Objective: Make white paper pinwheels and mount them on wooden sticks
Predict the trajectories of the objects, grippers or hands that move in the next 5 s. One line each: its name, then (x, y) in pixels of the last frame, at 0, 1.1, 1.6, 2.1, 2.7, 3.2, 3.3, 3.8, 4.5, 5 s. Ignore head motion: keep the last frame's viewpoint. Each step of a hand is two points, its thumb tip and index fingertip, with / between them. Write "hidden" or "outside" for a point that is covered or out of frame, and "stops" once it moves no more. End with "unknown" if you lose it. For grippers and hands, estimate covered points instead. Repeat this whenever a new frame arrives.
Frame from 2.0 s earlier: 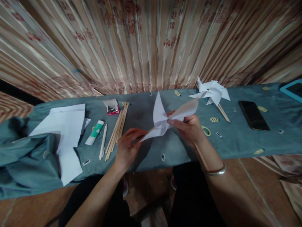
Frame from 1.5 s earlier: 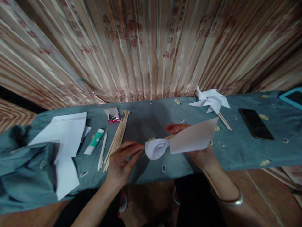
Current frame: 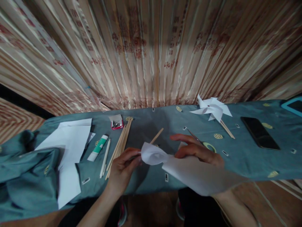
white paper pinwheel: (168, 161) (167, 171) (170, 170) (171, 170) (171, 169) (171, 170) (171, 170) (175, 160) (180, 155) (181, 157)
wooden stick: (150, 144) (159, 160) (162, 161) (163, 161) (163, 161) (163, 162) (163, 162) (161, 165) (159, 171) (159, 185)
left hand: (144, 156)/(145, 155) (152, 169)/(154, 166) (153, 171)/(152, 174) (153, 172)/(150, 178) (156, 170)/(150, 181) (155, 172)/(156, 173) (155, 171)/(156, 170) (152, 167)/(160, 164) (155, 179)/(160, 170) (156, 192)/(159, 178)
right hand: (178, 164)/(175, 160) (177, 176)/(176, 171) (189, 174)/(186, 168) (191, 175)/(187, 167) (189, 176)/(185, 167) (194, 177)/(184, 166) (192, 176)/(184, 166) (194, 159)/(186, 159) (183, 159)/(180, 151) (185, 161)/(181, 153)

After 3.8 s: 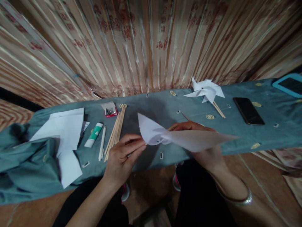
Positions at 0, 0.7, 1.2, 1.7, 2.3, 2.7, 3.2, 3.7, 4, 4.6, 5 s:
white paper pinwheel: (163, 136) (170, 133) (170, 134) (165, 142) (154, 154) stops
wooden stick: (153, 143) (150, 148) (151, 160) (152, 172) (152, 183) (152, 189) (151, 191) (154, 188) stops
left hand: (144, 146)/(151, 143) (147, 155)/(152, 148) (147, 164)/(150, 154) (154, 176)/(155, 179) (153, 188)/(155, 176) (155, 188)/(156, 178) (155, 191)/(155, 179) (157, 189)/(158, 179) stops
right hand: (180, 132)/(173, 134) (172, 135)/(170, 129) (173, 136)/(170, 130) (169, 145)/(166, 139) (155, 157)/(159, 155) (157, 157)/(159, 155) (157, 156)/(160, 153) (156, 156)/(160, 154) stops

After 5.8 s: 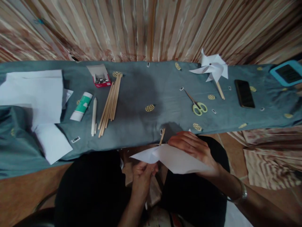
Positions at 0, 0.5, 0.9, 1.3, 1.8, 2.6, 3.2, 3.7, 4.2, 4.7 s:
white paper pinwheel: (163, 155) (165, 153) (165, 154) (164, 153) (164, 152) (161, 139) (154, 136) stops
wooden stick: (155, 163) (156, 165) (156, 166) (156, 167) (156, 167) (153, 160) (150, 167) stops
left hand: (154, 160)/(156, 168) (156, 163)/(157, 172) (155, 162)/(156, 174) (154, 163)/(155, 175) (154, 162)/(155, 175) (154, 161)/(156, 156) stops
right hand: (175, 157)/(168, 147) (179, 150)/(171, 143) (179, 150)/(172, 145) (178, 152)/(171, 144) (176, 149)/(172, 145) (164, 140)/(163, 140) (159, 135)/(161, 138) (157, 132)/(159, 136) (156, 136)/(161, 135) (157, 137)/(160, 136)

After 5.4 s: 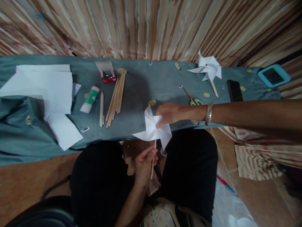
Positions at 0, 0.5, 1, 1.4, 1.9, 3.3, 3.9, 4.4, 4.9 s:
white paper pinwheel: (155, 127) (155, 127) (155, 127) (155, 128) (155, 127) (157, 124) (158, 101) (157, 46) (151, 61)
wooden stick: (154, 153) (156, 154) (156, 152) (152, 152) (157, 150) (153, 156) (158, 141) (156, 86) (150, 92)
left hand: (158, 148)/(156, 146) (160, 149)/(162, 152) (158, 147)/(161, 154) (155, 145)/(158, 154) (160, 146)/(163, 154) (158, 148)/(159, 153) (165, 133)/(163, 139) (162, 83)/(160, 89) (154, 88)/(154, 92)

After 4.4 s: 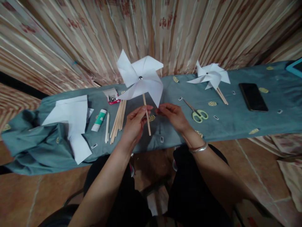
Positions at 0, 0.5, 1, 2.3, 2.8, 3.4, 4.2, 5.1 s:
white paper pinwheel: (141, 78) (142, 86) (145, 87) (148, 86) (149, 86) (151, 88) (149, 86) (149, 86)
wooden stick: (146, 108) (144, 112) (144, 112) (147, 110) (148, 115) (147, 116) (147, 111) (147, 111)
left hand: (149, 106)/(151, 110) (147, 109)/(149, 111) (146, 110)/(149, 111) (150, 115)/(147, 112) stops
right hand: (159, 107)/(158, 109) (147, 122)/(148, 129) (140, 128)/(145, 132) (159, 98)/(159, 100) (152, 104)/(152, 107) (173, 88)/(173, 87) (164, 94)/(166, 98) (153, 102)/(155, 109)

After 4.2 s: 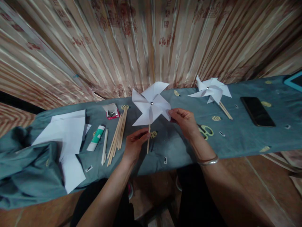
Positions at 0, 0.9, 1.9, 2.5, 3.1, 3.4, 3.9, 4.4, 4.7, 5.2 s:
white paper pinwheel: (151, 103) (151, 103) (153, 104) (159, 107) (156, 106) (155, 106) (153, 106) (153, 107) (155, 107) (156, 108)
wooden stick: (150, 129) (150, 129) (151, 130) (153, 134) (152, 132) (152, 132) (152, 132) (151, 134) stops
right hand: (167, 112)/(169, 115) (156, 121)/(158, 127) (180, 103)/(178, 109) (179, 104)/(175, 107) (165, 118)/(166, 109) (164, 120)/(164, 119) (168, 113)/(163, 122) (156, 125)/(156, 126) (153, 129)/(154, 128) (151, 132)/(154, 128)

